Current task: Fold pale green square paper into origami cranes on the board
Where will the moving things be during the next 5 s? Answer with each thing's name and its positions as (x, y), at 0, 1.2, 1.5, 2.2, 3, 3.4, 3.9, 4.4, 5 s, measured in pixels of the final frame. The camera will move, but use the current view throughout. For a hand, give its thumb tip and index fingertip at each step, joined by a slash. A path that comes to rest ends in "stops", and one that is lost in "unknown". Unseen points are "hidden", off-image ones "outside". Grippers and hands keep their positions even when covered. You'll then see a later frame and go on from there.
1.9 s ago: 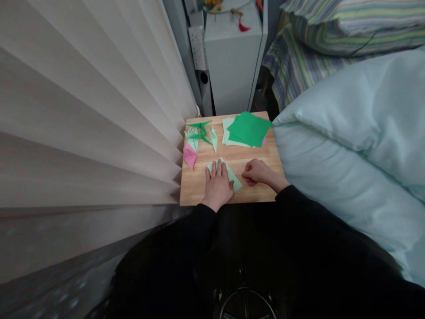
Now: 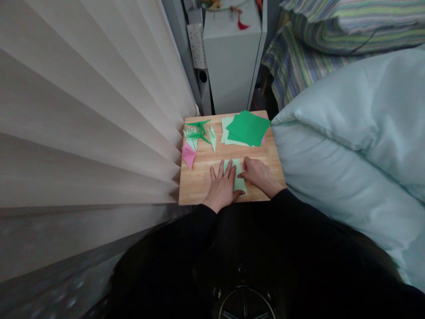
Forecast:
left hand: (243, 190)/(237, 169) (235, 190)/(235, 182) (249, 203)/(242, 180) (256, 214)/(248, 186) (250, 195)/(248, 186) (232, 183)/(235, 177) (232, 178)/(234, 167) (232, 177)/(234, 165) (235, 177)/(239, 165)
right hand: (239, 175)/(245, 168) (239, 177)/(242, 174) (242, 172)/(247, 171) (236, 167)/(245, 171) (236, 165)/(246, 170) (237, 175)/(234, 174) (237, 181)/(232, 168) (240, 181)/(242, 166) (240, 183)/(237, 169)

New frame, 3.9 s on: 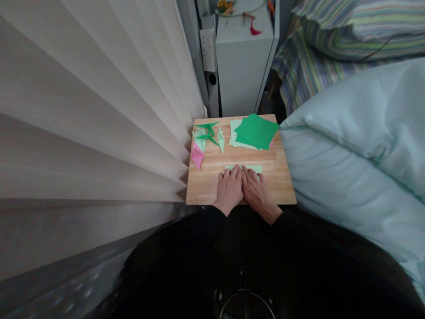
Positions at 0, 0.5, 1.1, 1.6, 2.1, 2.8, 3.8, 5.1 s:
pale green origami paper sheet: (243, 172) (244, 174) (245, 174) (244, 176) (240, 190) (239, 208) (240, 181) (245, 208)
left hand: (240, 180)/(242, 169) (240, 179)/(242, 167) (243, 179)/(247, 168) (226, 183)/(225, 169) (217, 174)/(222, 172) (240, 198)/(237, 189) (243, 198)/(239, 193) (231, 188)/(228, 178)
right hand: (244, 183)/(239, 170) (247, 183)/(250, 169) (247, 185)/(245, 171) (247, 189)/(247, 173) (249, 195)/(247, 200) (249, 201)/(253, 204) (248, 189)/(256, 200) (246, 195)/(243, 183)

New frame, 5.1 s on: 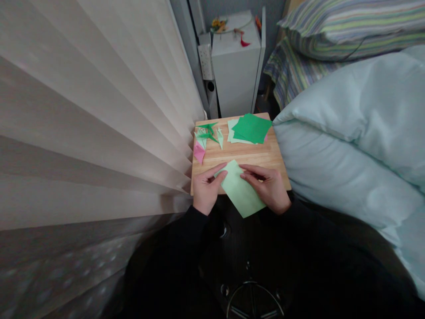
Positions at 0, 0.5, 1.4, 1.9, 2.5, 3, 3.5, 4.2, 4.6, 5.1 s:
pale green origami paper sheet: (240, 188) (227, 175) (232, 170) (241, 178) (235, 175) (239, 168) (244, 182) (240, 182) stops
left hand: (228, 171)/(226, 164) (210, 162)/(205, 155) (230, 169)/(224, 168) (243, 174)/(246, 174) (231, 172)/(231, 167) (230, 174)/(229, 166) (221, 181)/(234, 175) (237, 176)/(240, 178) stops
right hand: (240, 176)/(238, 167) (243, 174)/(239, 173) (239, 177)/(240, 169) (235, 181)/(239, 179) (244, 169)/(245, 170) (251, 163)/(256, 164) (255, 164)/(252, 166) (243, 178)/(243, 182) stops

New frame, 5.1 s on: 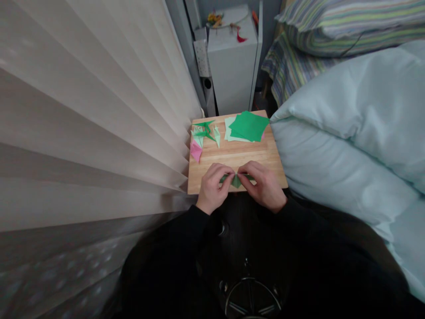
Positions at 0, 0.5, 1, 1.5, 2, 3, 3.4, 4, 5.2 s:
pale green origami paper sheet: (236, 180) (236, 178) (237, 181) (237, 181) (242, 188) (234, 177) (234, 177) (237, 178) (239, 179)
left hand: (233, 174)/(234, 177) (234, 176)/(235, 176) (233, 174)/(236, 177) (234, 174)/(236, 178) (247, 181)/(244, 168) (227, 168)/(228, 167) (228, 169)/(229, 168) (235, 175)/(233, 176) (246, 181)/(238, 186)
right hand: (239, 175)/(237, 178) (239, 175)/(238, 179) (239, 176)/(238, 180) (238, 177)/(238, 180) (238, 172)/(238, 171) (238, 169)/(242, 174) stops

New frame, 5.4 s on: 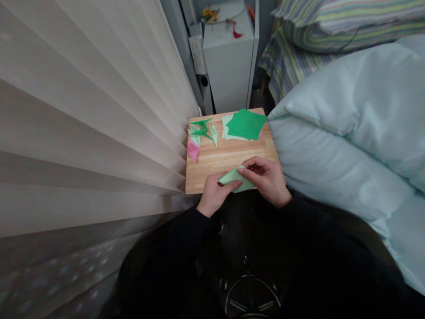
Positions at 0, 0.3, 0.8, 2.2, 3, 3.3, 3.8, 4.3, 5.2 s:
pale green origami paper sheet: (236, 179) (237, 180) (238, 176) (225, 166) (229, 189) (232, 196) (230, 200) (232, 201) (236, 202)
left hand: (244, 181)/(235, 187) (244, 181)/(235, 187) (222, 166)/(235, 170) (220, 161)/(223, 162) (234, 172)/(229, 174) (234, 172)/(234, 171) (234, 171)/(233, 172) (234, 171)/(231, 173) (236, 174)/(231, 174)
right hand: (237, 171)/(242, 172) (238, 168)/(242, 171) (240, 166)/(243, 165) (240, 174)/(237, 157) (231, 177)/(233, 182) (230, 179)/(234, 186) (227, 179)/(233, 187) (227, 180)/(229, 184) (228, 178)/(233, 184)

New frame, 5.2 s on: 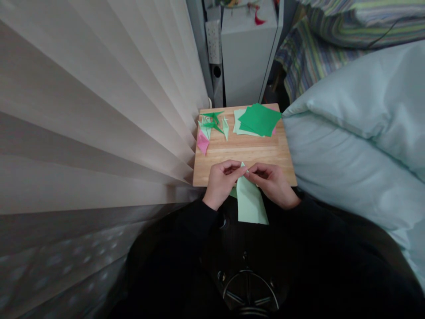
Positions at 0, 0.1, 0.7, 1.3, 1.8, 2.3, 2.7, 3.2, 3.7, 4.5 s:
pale green origami paper sheet: (250, 198) (250, 196) (249, 198) (254, 190) (253, 187) (250, 196) (248, 198) (247, 201) (235, 176) (256, 195)
left hand: (252, 169)/(245, 169) (251, 169)/(245, 168) (247, 165)/(244, 166) (257, 178)/(251, 167) (253, 175)/(251, 162) (253, 172)/(249, 169) (249, 167)/(246, 168) (247, 165)/(243, 170) (221, 152)/(212, 144) (266, 190)/(245, 189)
right hand: (243, 173)/(246, 179) (244, 171)/(246, 175) (244, 173)/(249, 178) (250, 165)/(256, 170) (252, 164)/(255, 170) (242, 175)/(250, 182) (239, 181)/(247, 186) (242, 173)/(246, 177) (250, 175)/(252, 178) (253, 164)/(260, 157)

